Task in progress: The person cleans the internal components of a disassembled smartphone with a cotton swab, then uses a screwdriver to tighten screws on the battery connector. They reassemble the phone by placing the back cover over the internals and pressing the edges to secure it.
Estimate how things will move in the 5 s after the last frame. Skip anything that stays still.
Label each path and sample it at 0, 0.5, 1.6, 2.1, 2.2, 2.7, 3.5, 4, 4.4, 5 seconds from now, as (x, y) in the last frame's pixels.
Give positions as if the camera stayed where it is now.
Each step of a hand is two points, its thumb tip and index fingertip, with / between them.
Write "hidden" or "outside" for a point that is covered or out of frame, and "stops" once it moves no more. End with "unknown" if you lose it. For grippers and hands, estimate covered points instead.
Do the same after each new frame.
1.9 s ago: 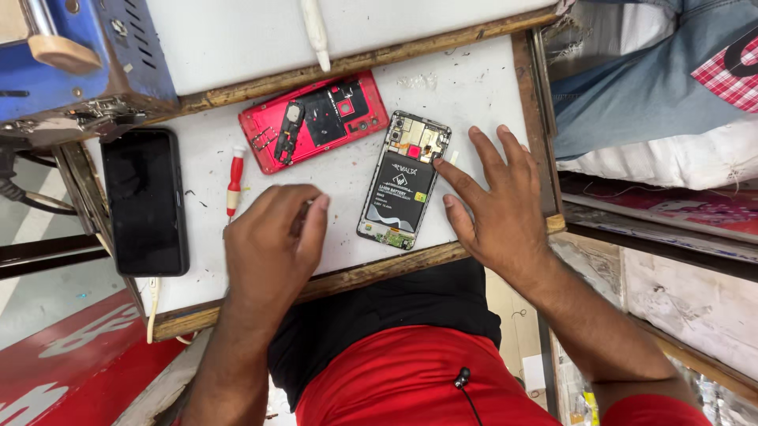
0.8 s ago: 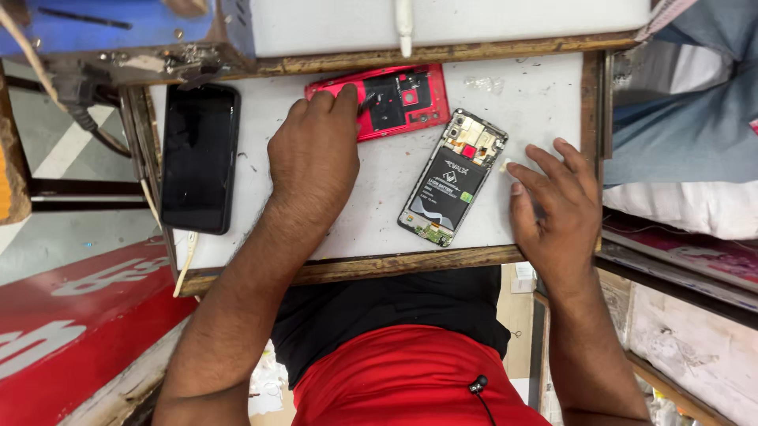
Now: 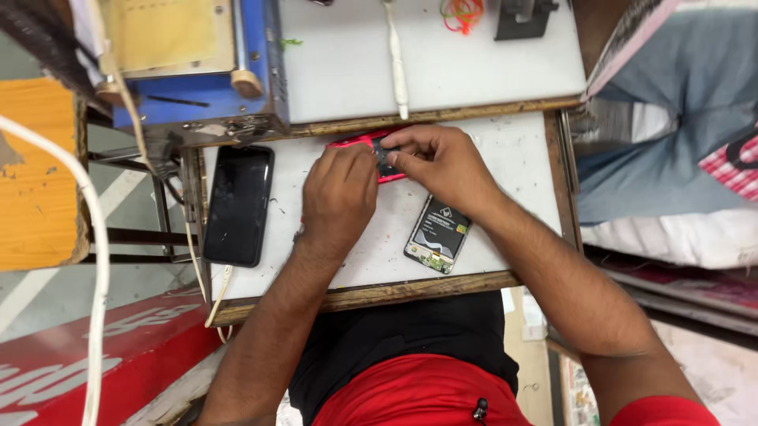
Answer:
black phone speaker module: (385, 155) (377, 149) (357, 157) (369, 173) (368, 175) (376, 199) (428, 264) stops
left hand: (375, 166)/(373, 157) (367, 171)/(369, 145) (357, 164)/(357, 134) (367, 180)/(358, 171) (362, 182)/(356, 163) (366, 198)/(361, 173) (417, 272)/(409, 247) (410, 264)/(402, 248) (414, 260)/(399, 254) (417, 260)/(404, 250)
right hand: (390, 159)/(384, 143) (398, 146)/(397, 139) (396, 148)/(383, 133) (453, 122)/(438, 106) (453, 119)/(441, 105) (444, 118)/(430, 109) (461, 289)/(460, 273) (449, 294)/(448, 279) (445, 291)/(448, 279) (448, 290)/(441, 276)

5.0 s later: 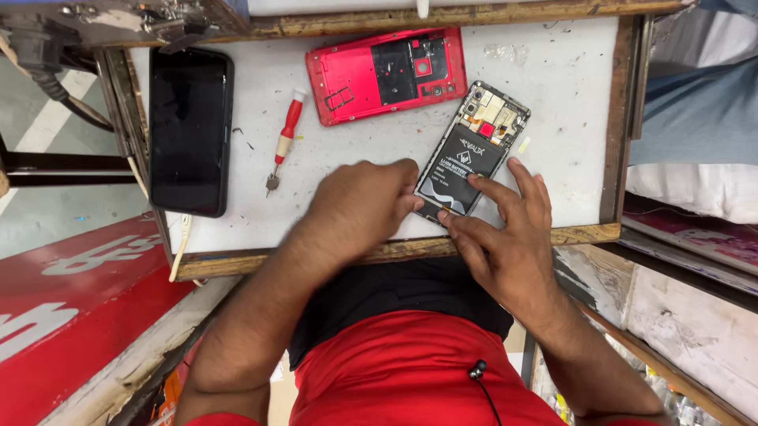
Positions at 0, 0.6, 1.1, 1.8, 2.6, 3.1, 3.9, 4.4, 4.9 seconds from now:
black phone speaker module: (431, 211) (433, 209) (442, 213) (446, 192) (456, 171) (449, 215) (446, 218) (441, 216) (439, 217)
left hand: (421, 203)/(406, 191) (415, 195)/(407, 183) (408, 218)/(424, 196) (414, 184)/(432, 163) (294, 110)/(285, 95) (424, 226)/(436, 195) (405, 219)/(427, 195) (419, 224)/(418, 203) (413, 226)/(419, 200)
right hand: (453, 238)/(447, 222) (448, 233)/(449, 208) (449, 234)/(461, 208) (481, 191)/(477, 184) (491, 171)/(490, 160) (460, 231)/(472, 222) (463, 229)/(470, 214) (450, 238)/(461, 219) (450, 240)/(461, 224)

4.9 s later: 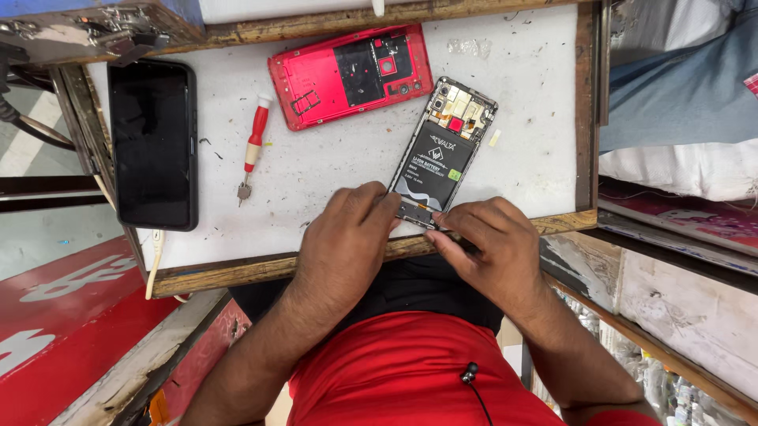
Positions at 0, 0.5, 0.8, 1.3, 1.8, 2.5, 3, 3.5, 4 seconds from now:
black phone speaker module: (416, 214) (412, 211) (423, 202) (396, 181) stops
opened smartphone with exposed battery: (442, 153) (443, 151) (454, 140) (454, 133) stops
small red screwdriver with white cap: (255, 144) (255, 144) (255, 144) (255, 144) (255, 144) (265, 85) (292, 86) (331, 140) (336, 139)
left hand: (393, 226)/(396, 199) (400, 212)/(398, 181) (413, 189)/(413, 142) (437, 305)/(443, 274) unknown
right hand: (431, 237)/(441, 220) (435, 231)/(441, 221) (441, 222)/(444, 209) (436, 217)/(426, 198) (437, 207)/(413, 182) (429, 205)/(399, 178) stops

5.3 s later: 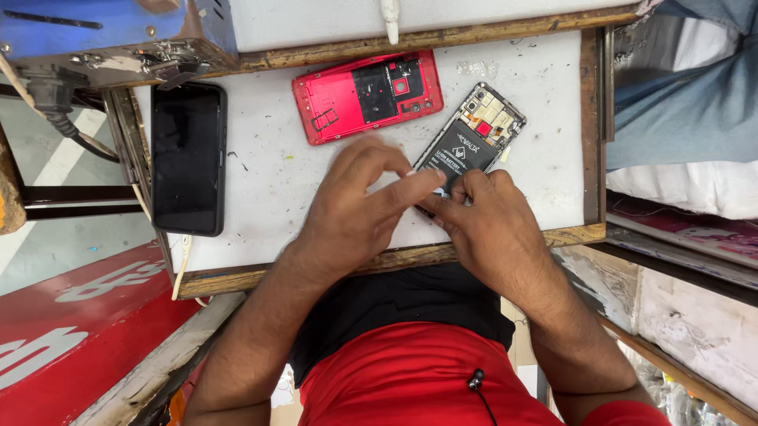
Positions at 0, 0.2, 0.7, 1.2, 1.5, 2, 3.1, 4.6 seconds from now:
small red screwdriver with white cap: (429, 181) (421, 183) (424, 179) (421, 179) (420, 179) (300, 66) (381, 156) (394, 211)
left hand: (416, 199)/(446, 181) (404, 193)/(435, 167) (410, 192)/(434, 159) (416, 191)/(437, 163) (419, 194)/(446, 174) (319, 75)/(282, 26) (409, 160)/(372, 120) (422, 218)/(393, 197)
right hand: (448, 219)/(433, 204) (447, 219)/(423, 197) (439, 224)/(431, 189) (448, 226)/(453, 187) (453, 224)/(459, 188) (454, 219)/(457, 182) (470, 205)/(470, 186) (444, 235)/(455, 197)

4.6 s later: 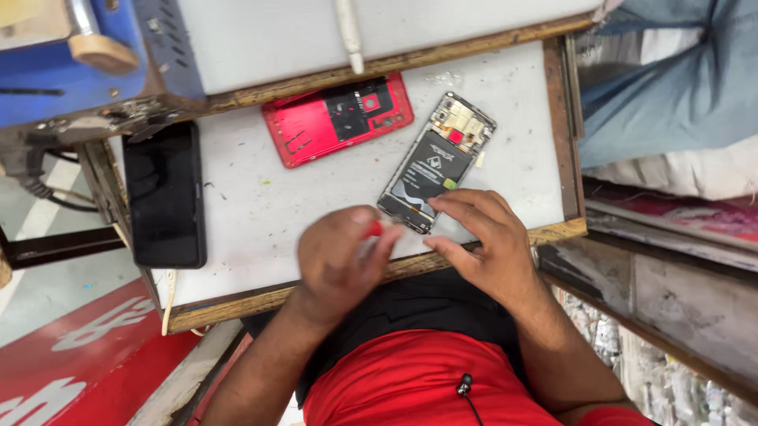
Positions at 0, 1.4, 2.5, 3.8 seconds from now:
small red screwdriver with white cap: (374, 228) hidden (432, 230) (326, 157)
left hand: (404, 230)/(370, 217) (411, 229)/(441, 206) (443, 247)/(463, 233) (349, 158)/(297, 121)
right hand: (429, 243)/(435, 205) (433, 232)/(431, 209) (450, 227)/(439, 208) (447, 216)/(446, 192)

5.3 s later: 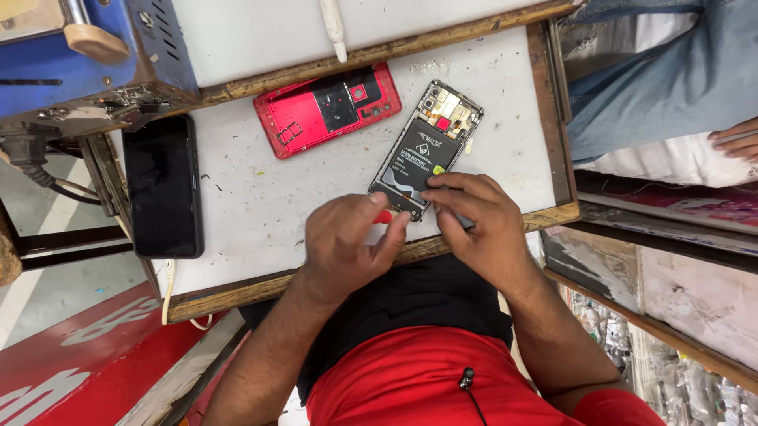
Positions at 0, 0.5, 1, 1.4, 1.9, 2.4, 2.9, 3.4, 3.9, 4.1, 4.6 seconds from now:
small red screwdriver with white cap: (383, 218) (401, 220) (402, 222) (420, 231) (415, 228) (412, 219) (438, 227) (462, 218) (468, 206) (469, 207) (411, 224)
left hand: (408, 213)/(380, 198) (420, 218)/(400, 198) (420, 221)/(400, 204) (426, 237)/(441, 233) (438, 245)/(458, 230) (426, 236)/(448, 229) (445, 246)/(475, 244) (459, 241)/(489, 239) (457, 231)/(492, 223) (449, 233)/(481, 228) (421, 251)/(408, 232)
right hand: (440, 212)/(428, 193) (437, 212)/(423, 195) (435, 212)/(423, 195) (435, 215)/(425, 195) (435, 218)/(425, 196) (432, 219)/(421, 197) (438, 223)/(432, 194) (445, 218)/(441, 189) (449, 209)/(445, 186) (448, 209)/(445, 191) (445, 222)/(437, 204)

